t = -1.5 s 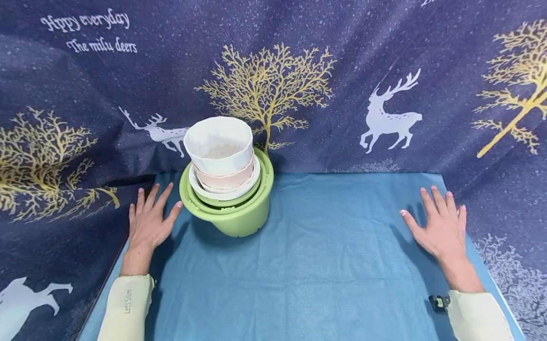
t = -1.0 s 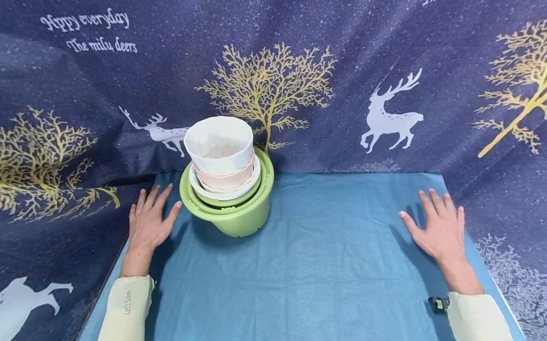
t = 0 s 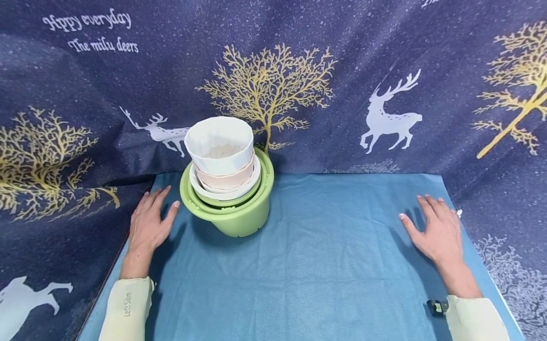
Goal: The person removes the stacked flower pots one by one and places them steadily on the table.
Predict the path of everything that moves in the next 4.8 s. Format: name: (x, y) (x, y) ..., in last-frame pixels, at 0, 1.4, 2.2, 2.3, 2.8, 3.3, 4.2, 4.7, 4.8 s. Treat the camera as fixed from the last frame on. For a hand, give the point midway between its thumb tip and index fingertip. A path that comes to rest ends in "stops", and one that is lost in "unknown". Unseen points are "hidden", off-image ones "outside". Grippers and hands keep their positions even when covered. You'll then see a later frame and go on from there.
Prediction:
left hand: (169, 195) (165, 193) (166, 189) (167, 189) (170, 187) (172, 186) (178, 183) stops
right hand: (412, 206) (405, 206) (395, 200) (393, 199) (383, 194) (373, 189) (352, 182) (339, 180) (337, 179)

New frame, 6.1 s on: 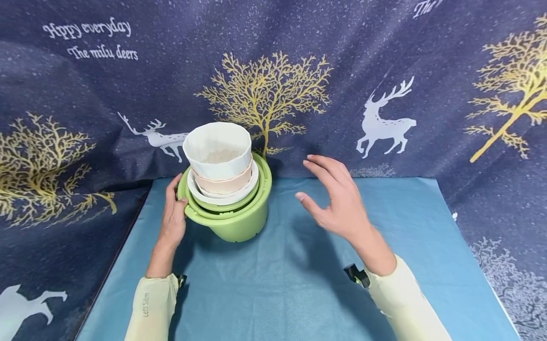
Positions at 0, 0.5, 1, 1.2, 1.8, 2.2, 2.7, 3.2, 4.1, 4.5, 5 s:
right hand: (300, 177) (288, 177) (277, 176) (270, 175) (249, 171) (237, 165) (220, 159) (216, 162) (227, 177) stops

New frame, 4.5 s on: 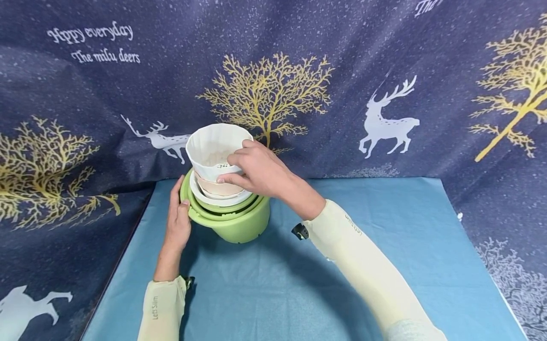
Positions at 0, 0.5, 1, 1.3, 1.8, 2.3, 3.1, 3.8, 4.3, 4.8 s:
white ribbed flower pot: (220, 152) (220, 153) (220, 152) (220, 152) (220, 149) (220, 146) (222, 139) (231, 131) (242, 128) (260, 128)
right hand: (229, 178) (228, 178) (229, 178) (228, 177) (230, 174) (230, 172) (234, 167) (246, 163) (260, 163) (274, 157)

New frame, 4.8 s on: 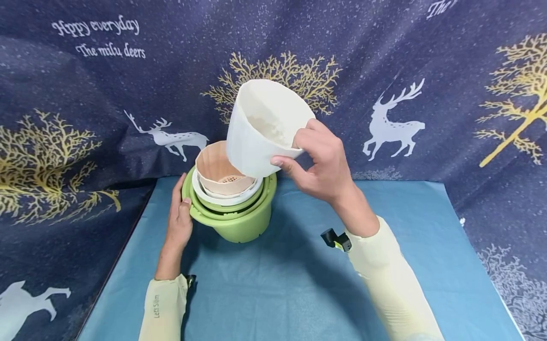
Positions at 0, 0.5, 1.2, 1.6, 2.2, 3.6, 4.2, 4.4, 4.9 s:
white ribbed flower pot: (268, 128) (282, 131) (297, 139) (299, 144) (302, 150) (305, 160) (306, 163) (306, 165) (304, 170)
right hand: (281, 158) (294, 156) (305, 164) (310, 170) (311, 174) (310, 178) (309, 181) (309, 183) (308, 188)

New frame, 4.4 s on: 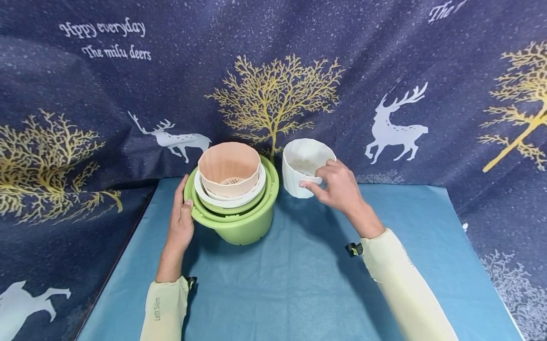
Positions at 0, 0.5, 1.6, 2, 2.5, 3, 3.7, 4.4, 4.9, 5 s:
white ribbed flower pot: (309, 168) (306, 173) (305, 180) (305, 183) stops
right hand: (311, 186) (310, 191) (309, 199) (308, 201) (306, 202) (303, 202) (300, 198) (297, 191) (295, 183) (294, 182)

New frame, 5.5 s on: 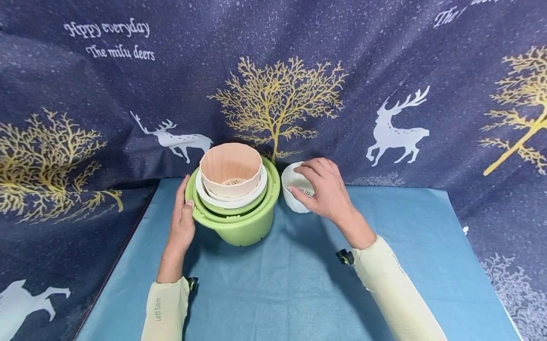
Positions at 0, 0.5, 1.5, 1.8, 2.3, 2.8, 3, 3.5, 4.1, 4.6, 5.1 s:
right hand: (291, 179) (285, 180) (267, 178) (260, 180) (249, 183) (238, 187) (236, 188) (232, 189) (231, 189) (238, 193) (239, 194)

